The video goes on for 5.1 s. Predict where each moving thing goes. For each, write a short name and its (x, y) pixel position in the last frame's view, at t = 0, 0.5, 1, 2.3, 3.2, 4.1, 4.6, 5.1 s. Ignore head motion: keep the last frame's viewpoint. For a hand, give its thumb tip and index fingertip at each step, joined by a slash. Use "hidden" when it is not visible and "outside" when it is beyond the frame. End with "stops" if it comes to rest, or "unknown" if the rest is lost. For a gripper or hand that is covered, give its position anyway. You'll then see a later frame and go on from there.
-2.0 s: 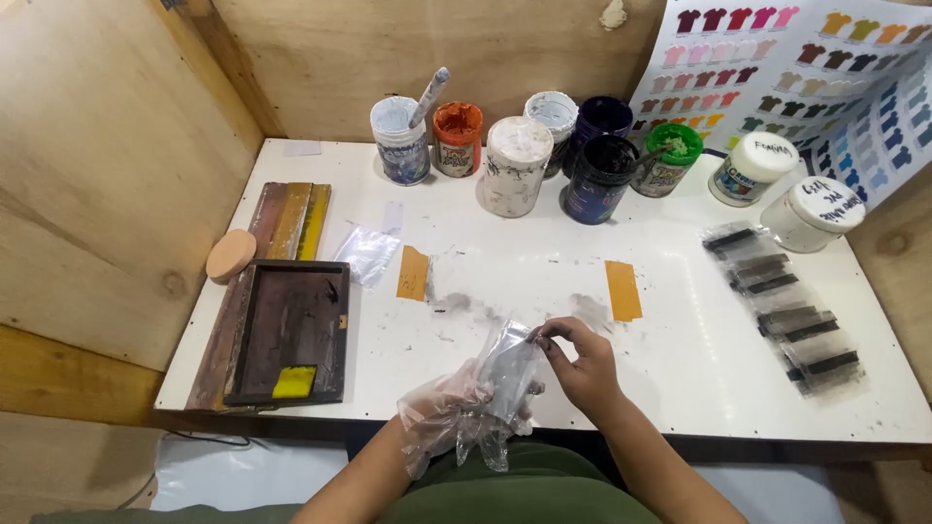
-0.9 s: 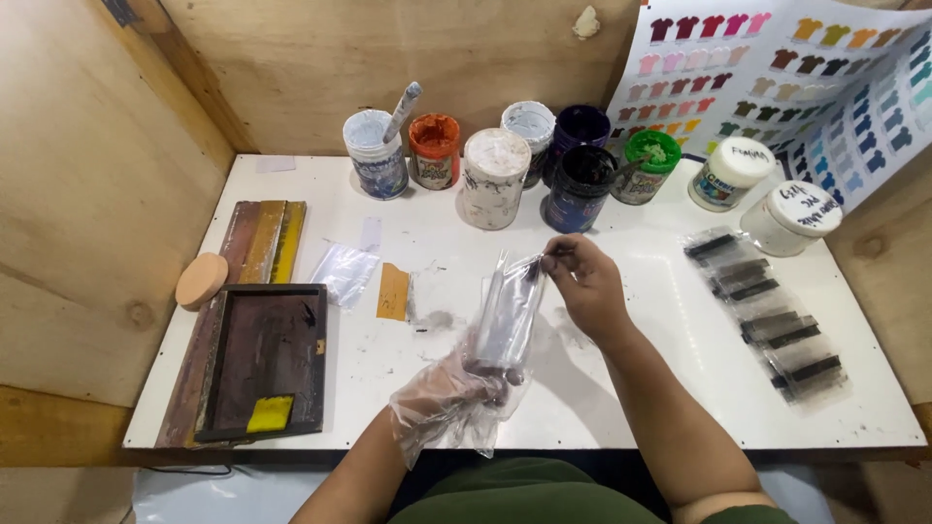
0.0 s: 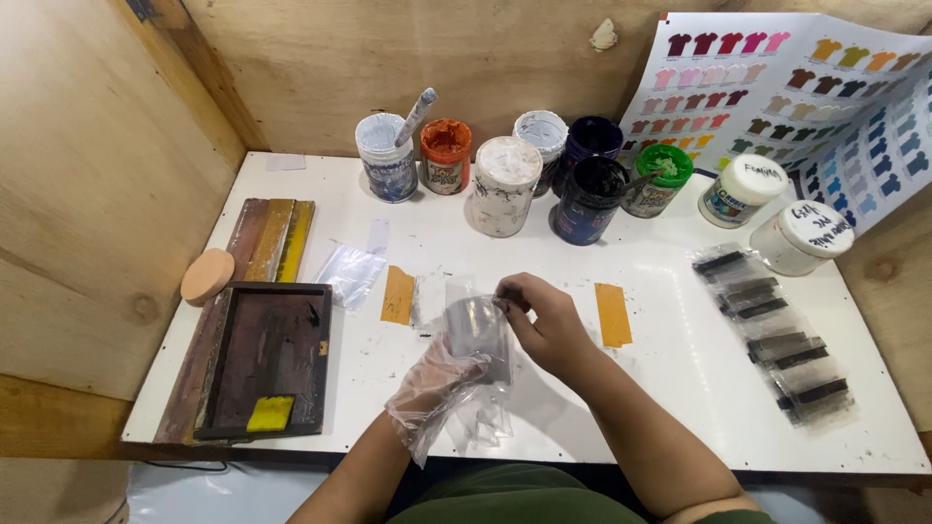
folded stack of clear plastic sheets: (478, 338) (502, 333) (505, 339) (410, 297) hidden (323, 229) stops
long clear plastic sheet: (478, 309) (495, 292) (494, 289) (649, 246) (551, 312) (520, 342) (563, 356) (521, 328)
left hand: (455, 389)/(444, 344) (467, 387)/(448, 339) (529, 364)/(489, 312) (408, 294)/(409, 266) (370, 203)/(360, 162) (450, 323)/(443, 326) (514, 355)/(534, 322) (444, 308)/(439, 271)
right hand: (503, 303)/(495, 295) (526, 285)/(520, 281) (544, 296)/(537, 292) (707, 224)/(730, 213) (551, 295)/(539, 240) (591, 334)/(577, 305) (595, 315)/(591, 270) (599, 318)/(600, 280)

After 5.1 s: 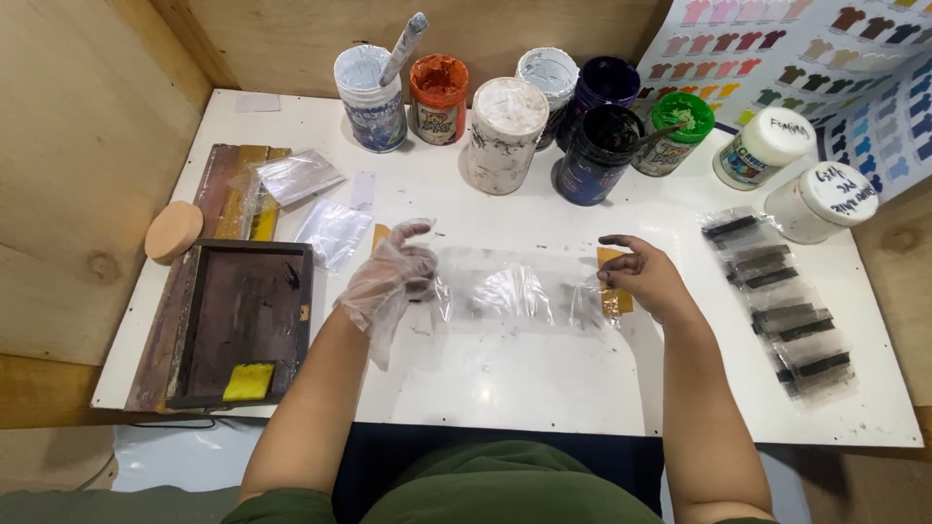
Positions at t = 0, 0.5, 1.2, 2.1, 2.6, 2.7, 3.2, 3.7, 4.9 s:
long clear plastic sheet: (517, 291) (510, 287) (565, 279) (499, 277) stops
left hand: (435, 269)/(429, 227) (423, 242)/(423, 221) (468, 292)/(473, 285) (420, 258)/(420, 252) (410, 253)/(403, 251) (413, 253)/(403, 251) (412, 252)/(406, 253) (406, 257)/(398, 256) (412, 278)/(404, 278)
right hand: (600, 282)/(603, 241) (615, 254)/(611, 208) (688, 203)/(686, 152) (598, 272)/(595, 238) (603, 280)/(609, 246) (604, 280)/(611, 248) (602, 274)/(609, 242) (605, 271)/(614, 243) (596, 284)/(595, 264)

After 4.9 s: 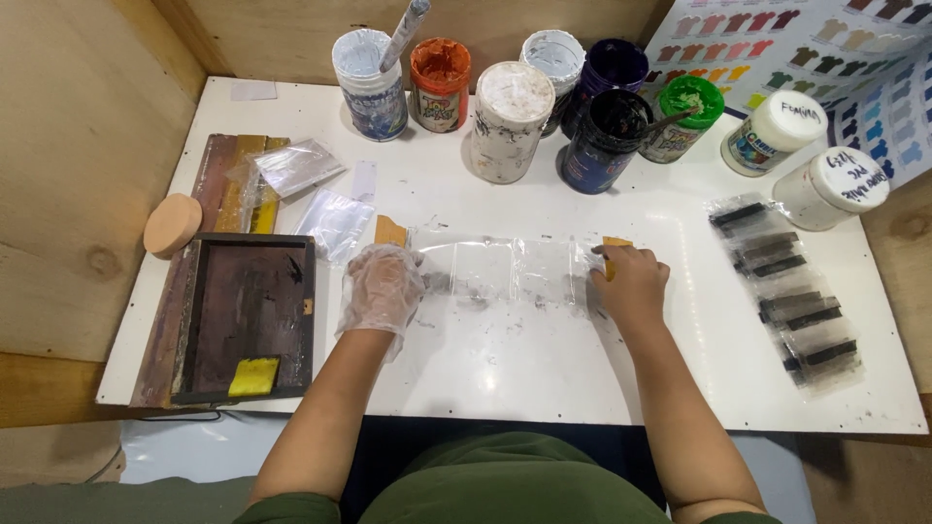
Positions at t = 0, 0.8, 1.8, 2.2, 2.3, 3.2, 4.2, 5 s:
dark wooden screen-printing frame: (245, 316) (268, 314) (355, 287) (435, 251) (434, 251) (428, 252) (338, 262) (427, 264)
left hand: (413, 271)/(405, 270) (219, 333)/(201, 320) (293, 304)/(277, 307) (391, 266)/(380, 267) (395, 270)/(384, 269) (385, 275)/(375, 272) (280, 299)/(269, 296) (387, 288)/(379, 287)
right hand: (600, 275)/(598, 254) (362, 327)/(373, 322) (390, 327)/(407, 325) (476, 274)/(485, 285) (475, 275)/(484, 285) (471, 278)/(481, 279) (488, 275)/(492, 252) (473, 293)/(483, 278)

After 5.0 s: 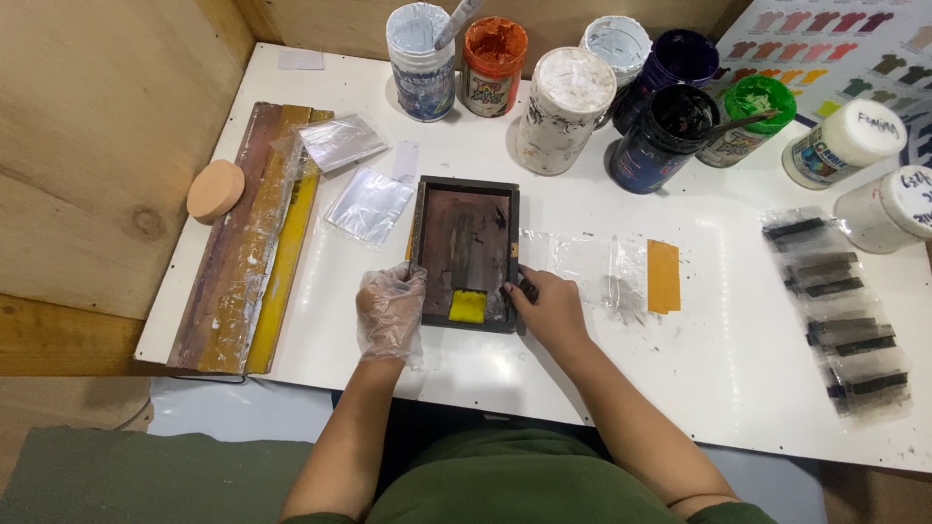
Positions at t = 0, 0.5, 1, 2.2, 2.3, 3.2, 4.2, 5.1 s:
small yellow squeegee: (467, 306) (467, 306) (467, 306) (467, 306) (467, 306) (467, 306) (467, 301) (501, 285)
right hand: (509, 288)/(520, 273) (514, 281)/(525, 266) (515, 281)/(525, 267) (479, 337)/(475, 318) (476, 336)/(473, 317) (607, 276)/(620, 244) (491, 301)/(454, 293) (520, 277)/(495, 271)

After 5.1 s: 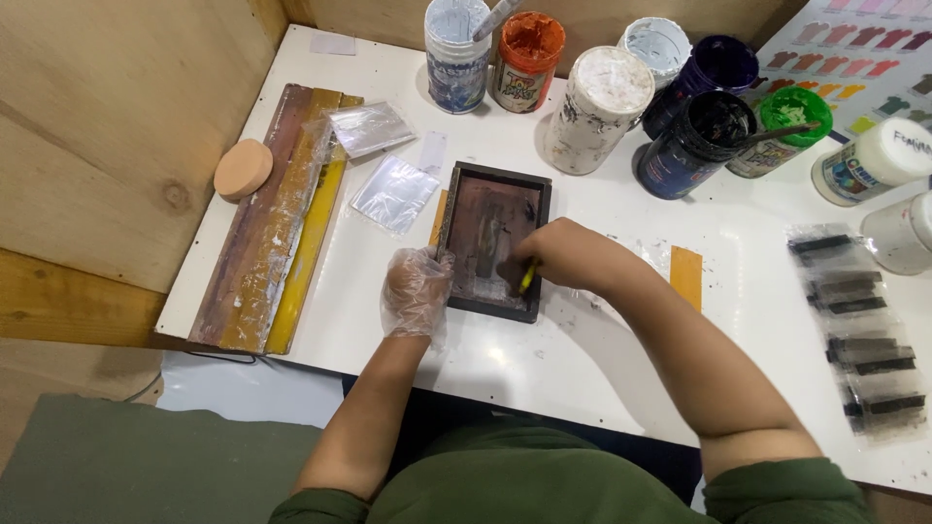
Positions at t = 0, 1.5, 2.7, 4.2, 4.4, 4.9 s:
small yellow squeegee: (524, 277) (488, 259) (473, 262) (532, 185) (531, 193) (532, 185)
left hand: (446, 258)/(438, 257) (437, 269)/(425, 273) (436, 268)/(433, 265) (445, 264)/(441, 264) (443, 268)/(439, 266) (449, 262)/(442, 258)
right hand: (542, 270)/(517, 263) (507, 264)/(492, 257) (490, 275)/(486, 271) (539, 188)/(539, 177) (541, 195)/(543, 183) (538, 188)/(540, 182)

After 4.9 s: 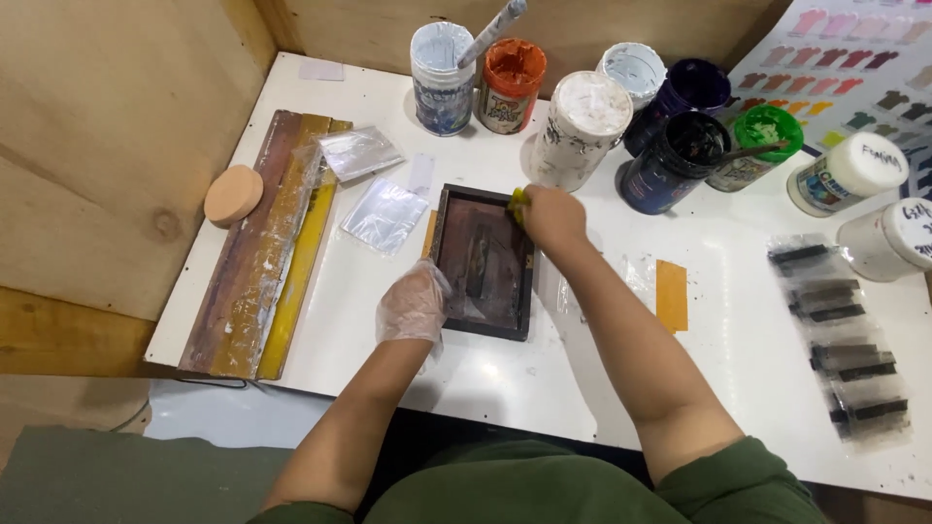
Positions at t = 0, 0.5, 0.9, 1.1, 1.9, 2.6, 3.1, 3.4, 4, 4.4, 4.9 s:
small yellow squeegee: (518, 205) (523, 207) (515, 205) (520, 211) (489, 238) (500, 218) (499, 218) (468, 263) (465, 200) (479, 217) (469, 239)
right hand: (525, 207)/(526, 202) (532, 209)/(535, 197) (523, 214)/(530, 210) (523, 223)/(530, 218) (491, 245)/(492, 235) (503, 221)/(507, 214) (503, 217)/(508, 216) (473, 264)/(477, 256) (474, 200)/(471, 191) (480, 217)/(476, 217) (467, 236)/(466, 233)

